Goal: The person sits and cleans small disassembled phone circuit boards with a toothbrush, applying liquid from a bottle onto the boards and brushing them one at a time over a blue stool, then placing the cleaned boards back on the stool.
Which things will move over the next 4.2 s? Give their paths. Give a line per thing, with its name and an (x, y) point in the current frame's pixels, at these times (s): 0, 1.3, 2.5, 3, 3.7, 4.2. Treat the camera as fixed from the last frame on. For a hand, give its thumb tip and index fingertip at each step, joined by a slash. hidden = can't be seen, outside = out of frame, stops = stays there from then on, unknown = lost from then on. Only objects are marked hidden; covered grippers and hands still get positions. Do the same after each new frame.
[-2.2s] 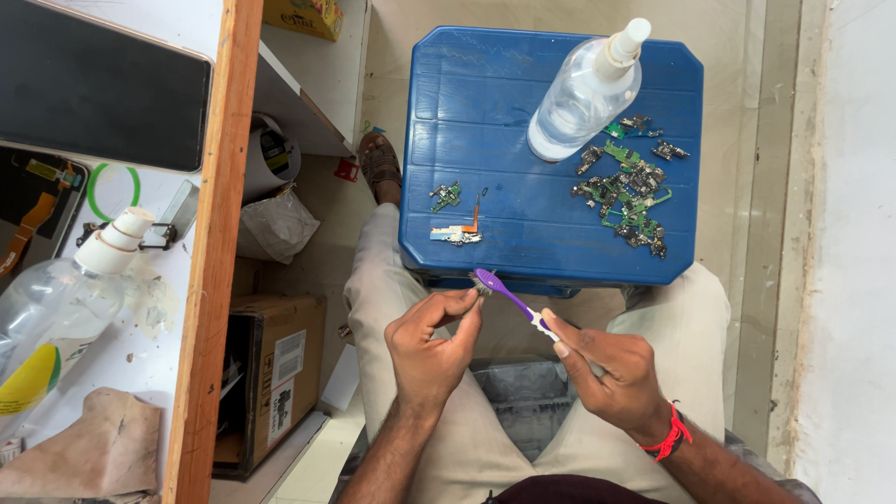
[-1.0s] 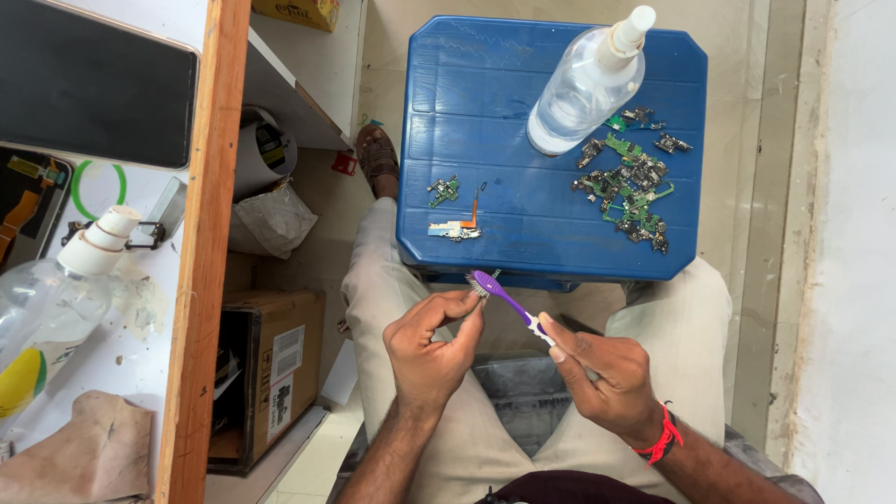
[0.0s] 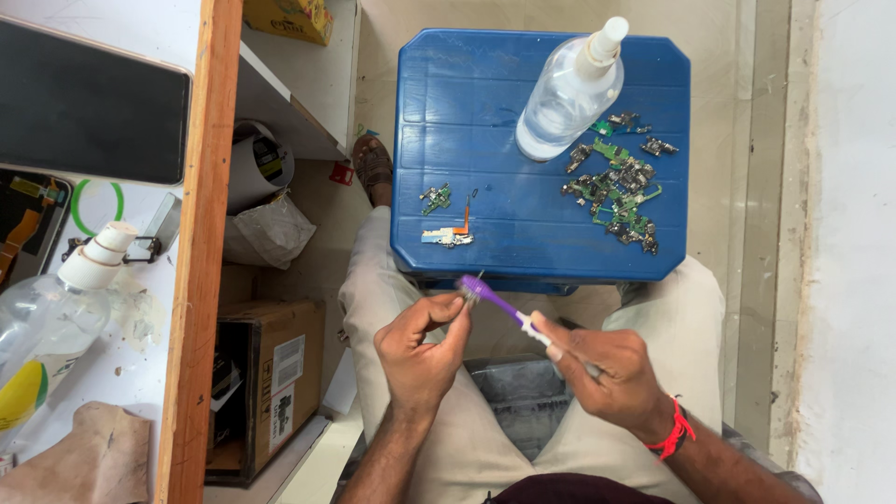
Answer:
purple and white toothbrush: (524, 322) (509, 311) (498, 318) (504, 316) (504, 321) (503, 314)
long green circuit board: (472, 288) (461, 265) (433, 288) (443, 287) (443, 288) (458, 291)
left hand: (464, 306)/(461, 308) (455, 290)/(467, 282) (458, 298)/(448, 263) (446, 287)/(445, 268) (440, 290)/(444, 269) (451, 295)/(455, 278)
right hand: (559, 349)/(543, 320) (538, 334)/(523, 301) (528, 347)/(504, 313) (533, 343)/(511, 309) (529, 349)/(514, 310) (524, 343)/(509, 303)

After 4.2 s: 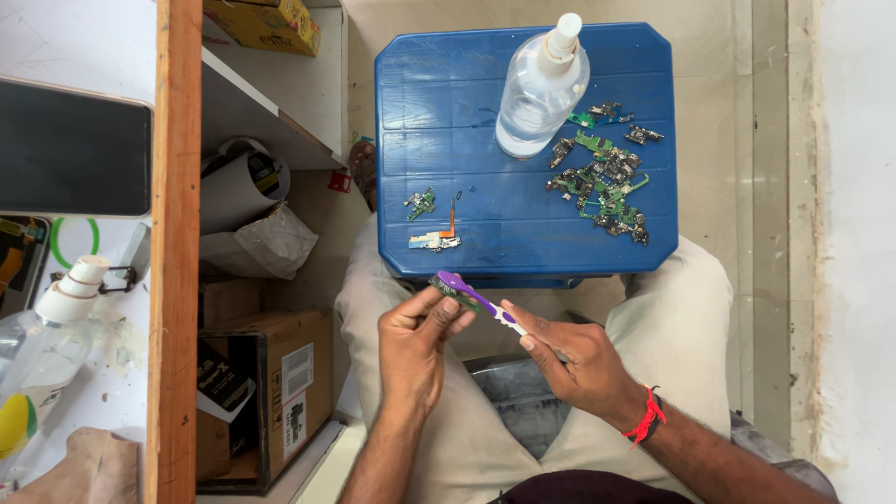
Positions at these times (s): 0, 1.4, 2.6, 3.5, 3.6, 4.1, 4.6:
purple and white toothbrush: (500, 314) (506, 322) (500, 328) (511, 332) (517, 331) (519, 335) (564, 308)
long green circuit board: (454, 293) (474, 309) (411, 293) (475, 322) (478, 323) (482, 329) (437, 334)
left hand: (447, 298)/(451, 280) (464, 309)/(469, 293) (424, 299)/(423, 284) (465, 323)/(470, 313) (464, 323)/(465, 305) (467, 323)/(472, 312) (439, 348)/(440, 323)
right hand: (523, 341)/(506, 302) (531, 348)/(514, 310) (524, 352)/(505, 317) (539, 352)/(518, 316) (543, 352)/(521, 319) (546, 352)/(521, 320) (597, 323)/(576, 305)

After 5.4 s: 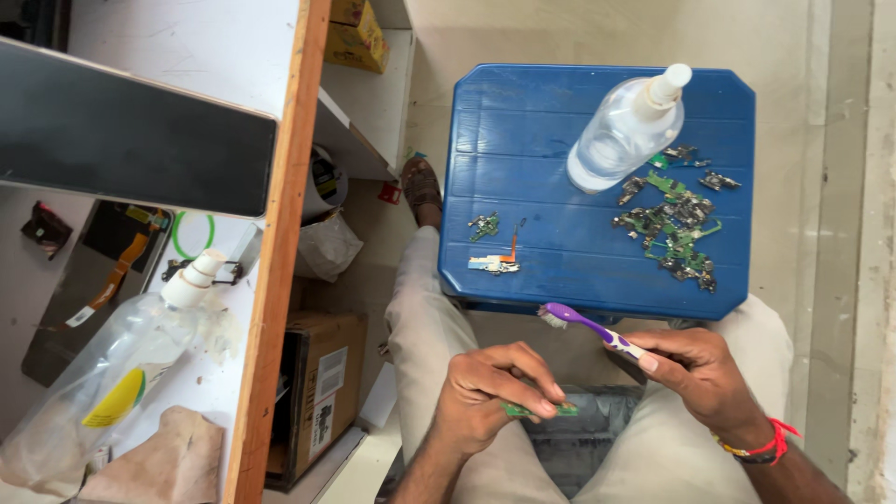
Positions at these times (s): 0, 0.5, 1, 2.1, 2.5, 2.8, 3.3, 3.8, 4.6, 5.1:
purple and white toothbrush: (615, 342) (618, 342) (638, 305) (637, 306) (638, 305) (638, 304) (618, 297) (672, 264) (698, 241) (676, 242)
long green circuit board: (539, 410) (557, 378) (600, 454) (599, 438) (596, 434) (594, 431) (473, 283) (466, 241) (473, 245) (473, 245)
left hand: (544, 411)/(546, 408) (560, 390)/(567, 373) (593, 469)/(600, 451) (596, 453)/(602, 442) (591, 448)/(598, 438) (591, 445)/(598, 434) (465, 280)/(452, 256) (465, 240)/(462, 227) (600, 216)/(597, 206) (604, 224)/(610, 209)
right hand: (644, 359)/(622, 342) (645, 362)/(623, 346) (665, 330)/(634, 317) (665, 332)/(633, 323) (663, 328)/(631, 319) (663, 328)/(631, 319) (645, 326)/(610, 314) (684, 300)/(649, 281) (701, 274)/(664, 257) (685, 272)/(649, 259)

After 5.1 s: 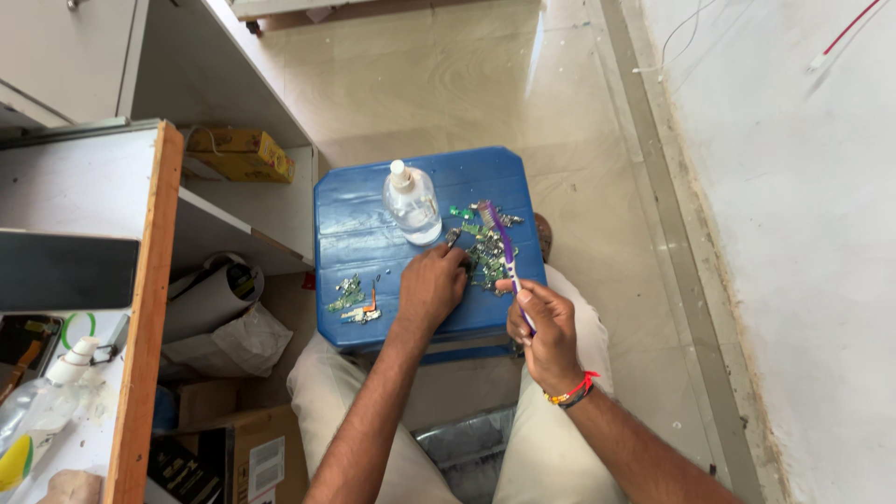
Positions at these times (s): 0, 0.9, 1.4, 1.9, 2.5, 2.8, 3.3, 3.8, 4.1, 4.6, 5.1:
purple and white toothbrush: (511, 269) (460, 350) (467, 296) (402, 276) stops
clear spray bottle with white nozzle: (412, 203) (412, 203) (412, 203) (408, 202) (479, 377) (488, 377) (484, 370) (483, 375) (478, 361) (402, 186) (416, 191)
small dark green circuit board: (469, 260) (396, 324) (394, 314) (388, 313) (389, 317) (400, 317) (407, 323) (407, 309) (399, 306) (387, 310) (394, 309)
left hand: (466, 267)/(468, 255) (418, 330)/(407, 328) (418, 313)/(416, 292) (411, 308)/(413, 288) (419, 315)/(414, 287) (428, 318)/(426, 291) (434, 313)/(432, 298) (424, 305)/(425, 297) (418, 303)/(419, 301) (407, 303)/(405, 288) (411, 303)/(414, 300)
right hand: (524, 291)/(500, 287) (475, 374)/(461, 336) (478, 312)/(474, 291) (378, 219)/(420, 136) (461, 371)/(458, 316) (469, 368)/(463, 314) (463, 364)/(462, 300) (459, 366)/(454, 314) (450, 356)/(436, 301) (359, 172)/(369, 89) (436, 262)/(437, 245)

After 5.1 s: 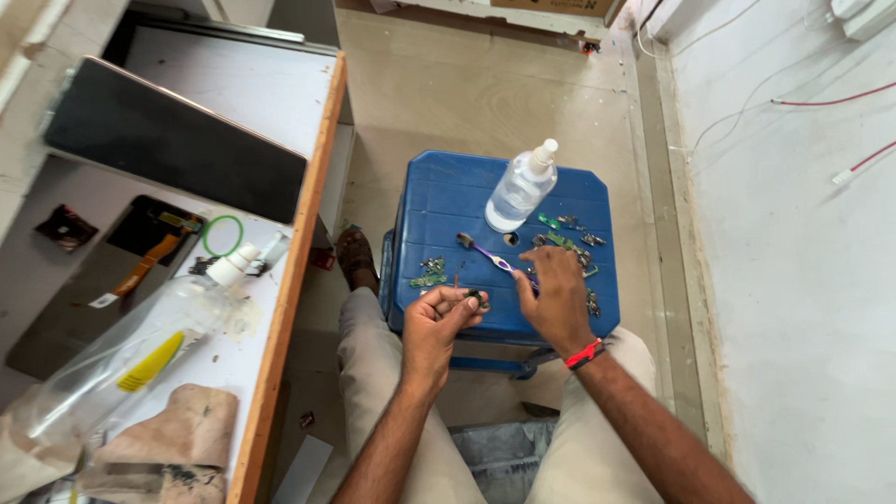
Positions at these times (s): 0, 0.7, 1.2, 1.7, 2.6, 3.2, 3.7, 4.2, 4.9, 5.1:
purple and white toothbrush: (501, 263) (503, 348) (512, 354) (513, 350) (512, 348) (511, 355) (526, 363) (513, 376) stops
small dark green circuit board: (476, 297) (473, 309) (475, 320) (465, 316) (473, 316) (478, 331) (485, 349) (464, 354) (469, 348) (471, 345)
left hand: (473, 297)/(473, 295) (463, 309)/(468, 295) (469, 322)/(472, 301) (465, 323)/(466, 303) (472, 322)/(473, 300) (481, 340)/(482, 321) (490, 355)/(485, 336) (472, 366)/(468, 342) (473, 358)/(473, 334) (473, 350)/(474, 333)
right hand: (512, 262)/(520, 246) (517, 361)/(508, 354) (521, 362)/(511, 379) (519, 357)/(513, 372) (519, 354)/(508, 368) (521, 362)/(509, 378) (531, 366)/(528, 388) (520, 380)/(515, 400) (521, 382)/(513, 396) (522, 379)/(513, 392)

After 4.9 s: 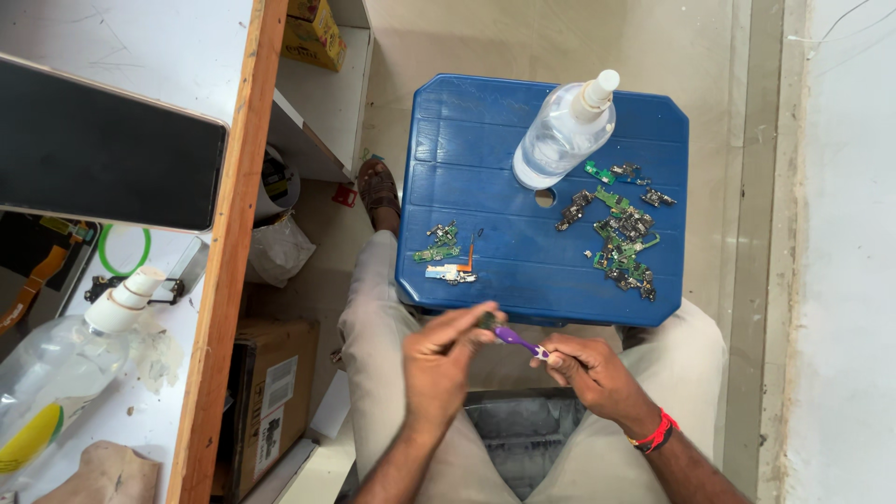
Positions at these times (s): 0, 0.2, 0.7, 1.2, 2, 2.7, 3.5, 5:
purple and white toothbrush: (539, 351) (541, 349) (535, 346) (520, 344) (539, 336) (526, 343) stops
small dark green circuit board: (487, 322) (489, 320) (498, 320) (470, 302) (501, 310) (481, 307) (484, 312) (475, 309)
left hand: (492, 333)/(493, 306) (491, 326)/(494, 305) (486, 322)/(485, 298) (473, 311)/(476, 284) (493, 316)/(503, 294) (483, 314)/(484, 291) (487, 326)/(490, 303) (486, 324)/(489, 310)
right hand: (548, 355)/(538, 367) (549, 352)/(538, 362) (543, 352)/(532, 368) (531, 349)/(525, 363) (548, 341)/(534, 353) (540, 349)/(529, 366) stops

